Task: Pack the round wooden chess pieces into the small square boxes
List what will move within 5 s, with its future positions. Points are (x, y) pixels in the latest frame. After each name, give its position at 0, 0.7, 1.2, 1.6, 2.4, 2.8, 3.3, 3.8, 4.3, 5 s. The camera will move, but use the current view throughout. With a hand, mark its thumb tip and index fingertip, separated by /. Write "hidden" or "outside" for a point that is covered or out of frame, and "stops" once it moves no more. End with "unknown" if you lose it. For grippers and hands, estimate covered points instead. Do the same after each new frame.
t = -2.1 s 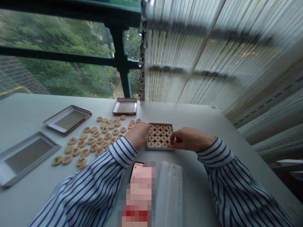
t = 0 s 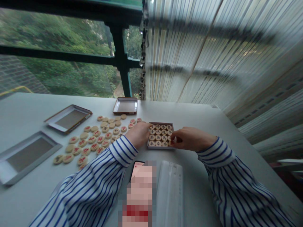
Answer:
round wooden chess piece with red character: hidden hidden (114, 158) (114, 158) (114, 159) (114, 158) (114, 154) (121, 149) (142, 135) (153, 127)
left hand: (149, 131)/(153, 126) (140, 117)/(141, 110) (129, 112)/(128, 105) (113, 126)/(116, 124) (115, 158)/(115, 153) (115, 158)/(116, 156) (115, 154)/(118, 150) (120, 151)/(120, 146) (142, 137)/(142, 131) (155, 131)/(153, 126)
right hand: (172, 145)/(173, 144) (175, 131)/(174, 132) (172, 129)/(172, 129) (166, 131)/(165, 132) (136, 148)/(136, 148) (138, 148)/(138, 148) (141, 146)/(139, 145) (149, 139)/(146, 136) (162, 133)/(162, 133) (160, 125)/(158, 127)

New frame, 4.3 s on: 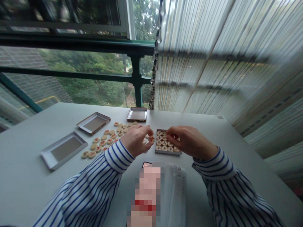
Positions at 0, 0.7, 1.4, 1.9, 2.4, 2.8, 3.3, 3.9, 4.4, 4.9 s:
round wooden chess piece with red character: (151, 138) (160, 132) stops
left hand: (151, 140)/(151, 135) (161, 136)/(160, 131) (162, 136)/(159, 130) (162, 133)/(160, 129) (161, 133)/(160, 130) (161, 133)/(160, 129) (162, 136)/(161, 130) (161, 135)/(160, 130) stops
right hand: (168, 137)/(167, 138) (166, 131)/(165, 132) (164, 130)/(163, 131) (164, 130)/(163, 131) (164, 130)/(162, 131) (164, 133)/(161, 134) (164, 132)/(161, 131) (163, 133)/(160, 132) stops

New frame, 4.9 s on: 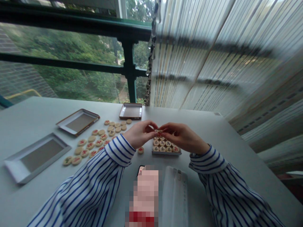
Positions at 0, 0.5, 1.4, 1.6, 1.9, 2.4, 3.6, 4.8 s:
round wooden chess piece with red character: (158, 132) (160, 134) (168, 145) (168, 146) (168, 146) (169, 147) stops
left hand: (159, 134)/(158, 130) (160, 135)/(159, 131) (154, 137)/(156, 135) (154, 137)/(156, 134) (154, 138)/(155, 135) (154, 138)/(155, 135) (155, 137)/(155, 135) (152, 132)/(152, 131)
right hand: (162, 135)/(158, 132) (161, 139)/(158, 136) (171, 145)/(172, 146) (170, 147)/(173, 147) (169, 147)/(172, 149) (170, 148)/(172, 149) (171, 149)/(171, 150) (176, 139)/(177, 143)

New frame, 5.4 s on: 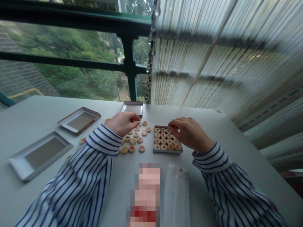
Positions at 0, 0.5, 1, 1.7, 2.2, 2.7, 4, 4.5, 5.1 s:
round wooden chess piece with red character: (132, 148) (132, 148) (132, 148) (132, 148) (132, 149) (132, 149) (156, 125) (159, 128) (160, 127)
left hand: (140, 123)/(139, 123) (133, 124)/(133, 121) (131, 125)/(133, 122) (133, 137)/(134, 131) (133, 151)/(132, 145) (133, 150)/(132, 146) (158, 129)/(157, 124) (161, 132)/(160, 126) (161, 126)/(161, 126)
right hand: (171, 127)/(170, 130) (165, 129)/(164, 130) (157, 124)/(156, 125) (153, 133)/(151, 132) (147, 143)/(145, 139) (148, 143)/(145, 139) (168, 126)/(164, 126) (163, 128)/(161, 127) (163, 129)/(160, 128)

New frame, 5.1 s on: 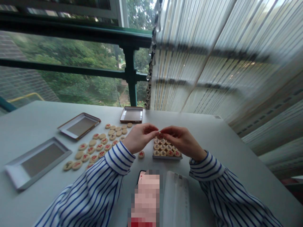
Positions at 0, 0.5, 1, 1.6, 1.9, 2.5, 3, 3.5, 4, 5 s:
round wooden chess piece with red character: (160, 133) (160, 133) (159, 132) (159, 133) (159, 133) (160, 135) (161, 140) (163, 148) (162, 150) (162, 151)
left hand: (160, 133)/(160, 132) (160, 134)/(159, 133) (160, 132)/(159, 132) (160, 133)/(159, 132) (159, 133)/(159, 132) (158, 133)/(158, 132) (156, 135)/(156, 133) (154, 138)/(155, 136) stops
right hand: (163, 136)/(159, 134) (162, 135)/(159, 133) (162, 135)/(159, 133) (162, 136)/(157, 133) (162, 135)/(158, 134) (161, 140)/(158, 133) (163, 143)/(160, 141) (164, 150)/(164, 149) (164, 152)/(165, 152) (165, 153)/(165, 153)

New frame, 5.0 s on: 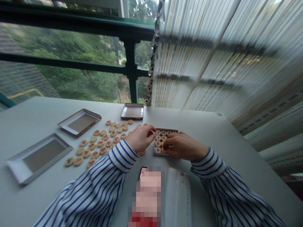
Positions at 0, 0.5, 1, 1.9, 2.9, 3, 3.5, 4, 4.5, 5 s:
round wooden chess piece with red character: hidden hidden hidden hidden (103, 168) (103, 168) (103, 168) (103, 167) (107, 165) (122, 156)
round wooden chess piece with red character: hidden hidden hidden (92, 172) (92, 172) (92, 172) (92, 172) (90, 172) (89, 171) (116, 156)
left hand: (156, 135)/(156, 133) (156, 135)/(157, 133) (156, 134)/(157, 133) (139, 154)/(142, 153) (83, 165)/(87, 159) (84, 169)/(86, 163) (93, 173)/(94, 164) (89, 171)/(91, 164) (89, 170)/(93, 162) (116, 157)/(119, 152)
right hand: (167, 150)/(166, 150) (167, 149)/(166, 148) (168, 139)/(169, 141) (168, 139)/(163, 139) (132, 154)/(130, 156) (127, 155)/(125, 158) (109, 168)/(109, 161) (101, 170)/(109, 164) (108, 168)/(109, 164) (125, 160)/(124, 157)

